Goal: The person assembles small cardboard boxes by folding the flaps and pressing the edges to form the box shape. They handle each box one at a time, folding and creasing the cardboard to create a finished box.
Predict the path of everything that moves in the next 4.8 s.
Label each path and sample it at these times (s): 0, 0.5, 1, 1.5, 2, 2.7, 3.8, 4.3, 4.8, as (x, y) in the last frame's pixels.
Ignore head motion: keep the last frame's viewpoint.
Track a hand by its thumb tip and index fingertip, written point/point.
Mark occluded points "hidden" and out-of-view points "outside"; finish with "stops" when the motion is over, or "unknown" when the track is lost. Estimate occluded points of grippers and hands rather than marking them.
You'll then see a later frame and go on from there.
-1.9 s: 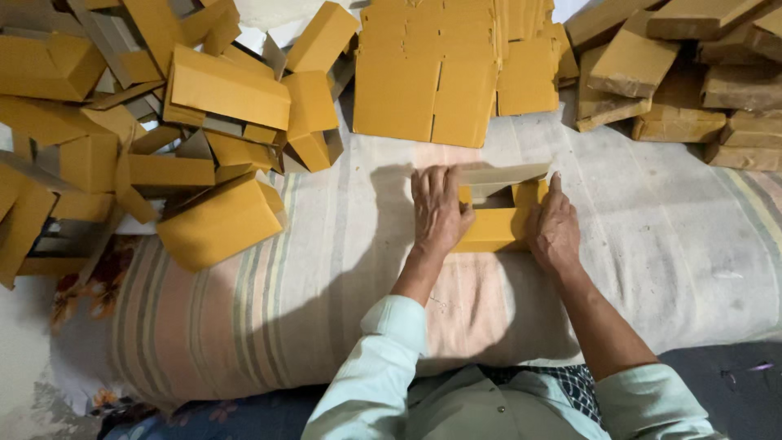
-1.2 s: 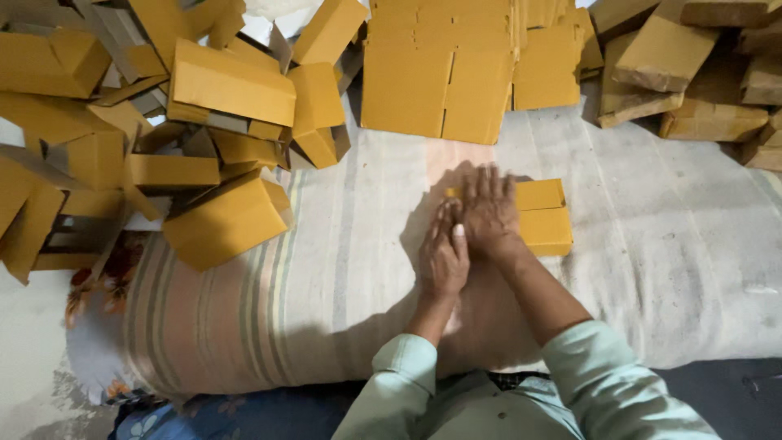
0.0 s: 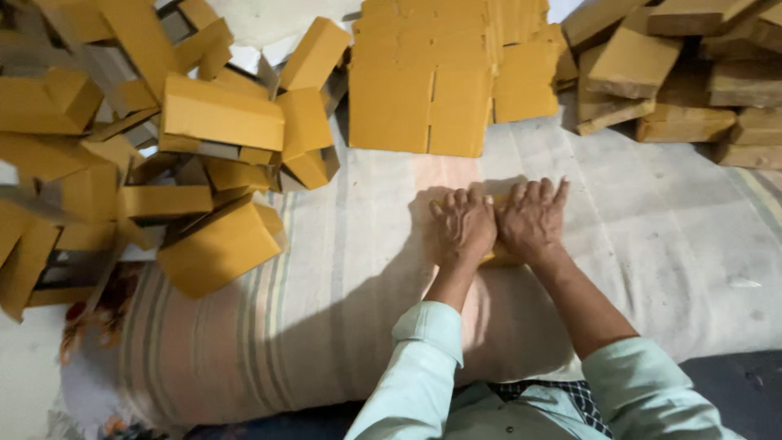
left hand: (490, 200)/(476, 194) (469, 206)/(463, 202) (467, 199)/(458, 202) (469, 195)/(461, 203) (487, 243)/(486, 212) (464, 267)/(448, 215) (480, 208)/(456, 192) (477, 202)/(459, 200) (482, 210)/(458, 205)
right hand: (498, 205)/(522, 192) (482, 205)/(485, 204) (483, 204)/(490, 207) (517, 198)/(528, 192) (493, 249)/(502, 198) (519, 260)/(531, 199) (500, 207)/(521, 180) (520, 202)/(526, 189) (499, 210)/(530, 192)

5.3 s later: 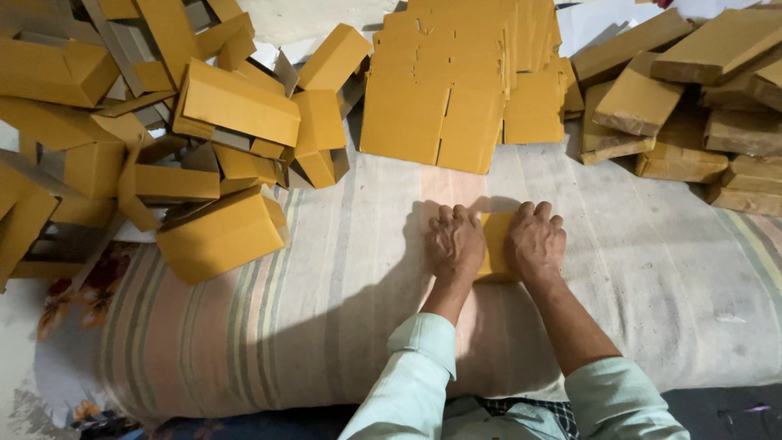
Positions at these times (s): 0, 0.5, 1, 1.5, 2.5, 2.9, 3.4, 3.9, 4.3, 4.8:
left hand: (477, 212)/(460, 215) (469, 223)/(470, 213) (472, 210)/(460, 215) (475, 213)/(467, 217) (477, 290)/(477, 219) (477, 281)/(467, 216) (484, 221)/(469, 198) (471, 214)/(451, 210) (468, 214)/(454, 212) (470, 215)/(462, 211)
right hand: (514, 221)/(527, 215) (481, 224)/(482, 216) (502, 214)/(514, 216) (496, 220)/(505, 218) (471, 275)/(483, 221) (510, 277)/(522, 217) (493, 229)/(516, 200) (496, 217)/(515, 200) (506, 216)/(517, 211) (492, 217)/(500, 217)

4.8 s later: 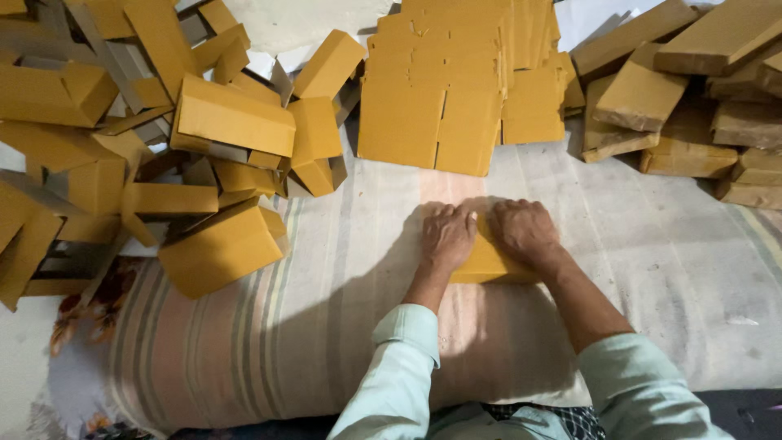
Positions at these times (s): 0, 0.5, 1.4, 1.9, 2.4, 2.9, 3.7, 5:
small yellow cardboard box: (491, 247) (498, 243) (240, 422) hidden hidden hidden hidden hidden
yellow folding cardboard box: (429, 127) (429, 127) (429, 127) (429, 127) (426, 134) (420, 138) (490, 268) (486, 247)
left hand: (471, 217)/(464, 213) (476, 233)/(435, 212) (455, 255)/(451, 245) (473, 275)/(466, 262) (477, 274)/(473, 267) (476, 275)/(472, 268) (399, 192)/(373, 178) (450, 232)/(379, 222)
right hand: (494, 218)/(504, 218) (532, 239)/(560, 212) (318, 399)/(310, 366) (477, 201)/(486, 181) (471, 169)/(499, 164) (458, 171)/(477, 169) (566, 322)/(561, 300) (524, 229)/(531, 226)

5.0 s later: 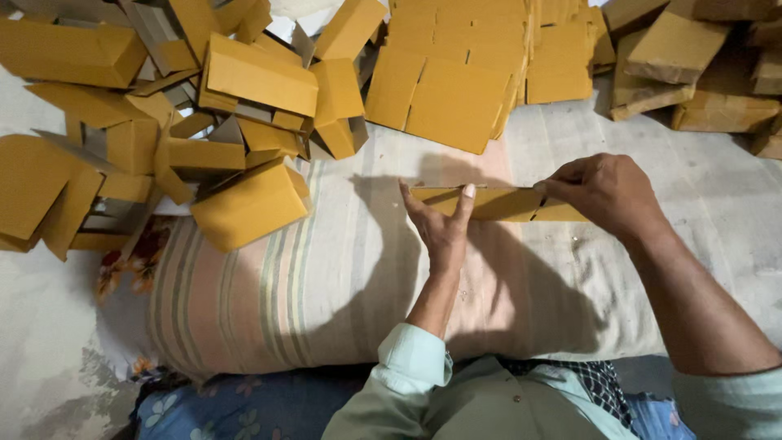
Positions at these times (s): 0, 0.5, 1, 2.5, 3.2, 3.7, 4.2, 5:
yellow folding cardboard box: (507, 204) (511, 203) (514, 194) (530, 177) (520, 194) (518, 197) (512, 199) (510, 205)
left hand: (471, 191)/(400, 184) (468, 186)/(396, 178) (509, 210)/(494, 170) (509, 181)/(494, 178) (490, 192)/(476, 187) (485, 201)/(451, 163) (476, 195)/(453, 164) (486, 201)/(469, 172)
right hand: (546, 188)/(553, 186) (539, 182)/(556, 180) (539, 153)/(559, 156) (533, 130)/(539, 121) (696, 117)/(640, 124) (546, 211)/(551, 204) (551, 200)/(587, 172) (521, 186)/(542, 160)

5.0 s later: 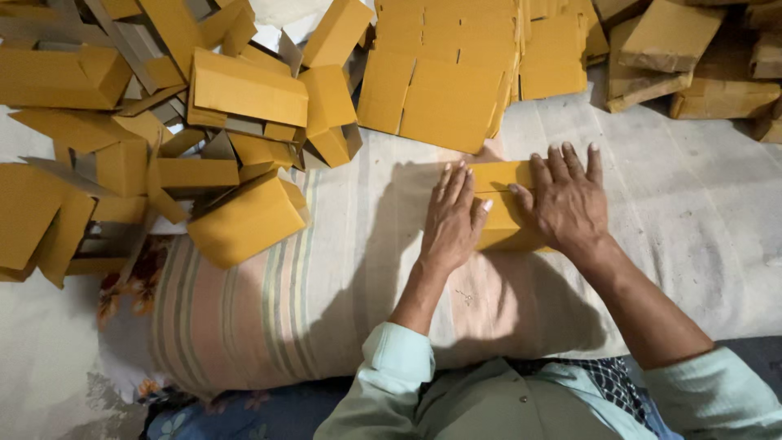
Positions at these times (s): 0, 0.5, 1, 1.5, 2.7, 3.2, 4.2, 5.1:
left hand: (486, 201)/(467, 172) (465, 201)/(439, 179) (514, 169)/(509, 159) (498, 167)/(497, 163) (486, 173)/(475, 166) (479, 169)/(470, 164) (470, 168)/(462, 167) (498, 247)/(479, 185)
right hand: (521, 184)/(540, 156) (468, 192)/(478, 155) (523, 175)/(540, 164) (520, 179)/(541, 168) (506, 173)/(528, 165) (527, 165)/(539, 167) (539, 167)/(550, 166) (515, 249)/(548, 170)

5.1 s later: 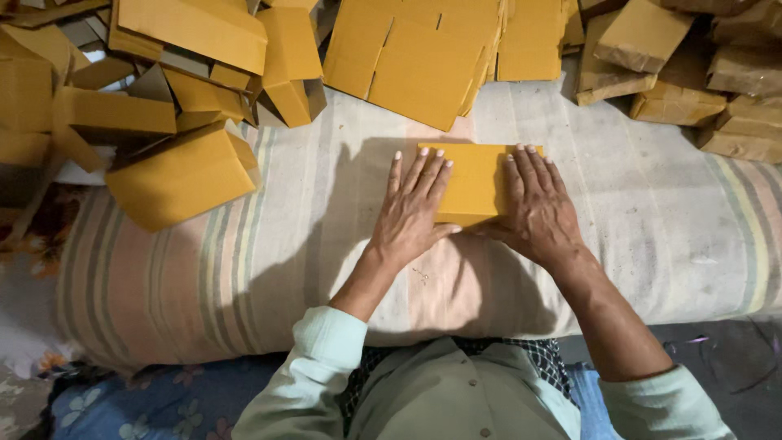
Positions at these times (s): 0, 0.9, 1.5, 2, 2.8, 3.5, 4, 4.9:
left hand: (457, 229)/(444, 164) (479, 194)/(481, 156) (476, 205)/(479, 166) (482, 182)/(455, 151) (473, 145)/(456, 144) (469, 136)/(459, 143) (465, 143)/(462, 150) (469, 233)/(469, 172)
right hand: (473, 231)/(513, 156) (475, 219)/(493, 158) (504, 213)/(499, 169) (489, 198)/(500, 165) (508, 176)/(539, 146) (494, 130)/(508, 148) (484, 140)/(490, 141) (485, 222)/(515, 147)

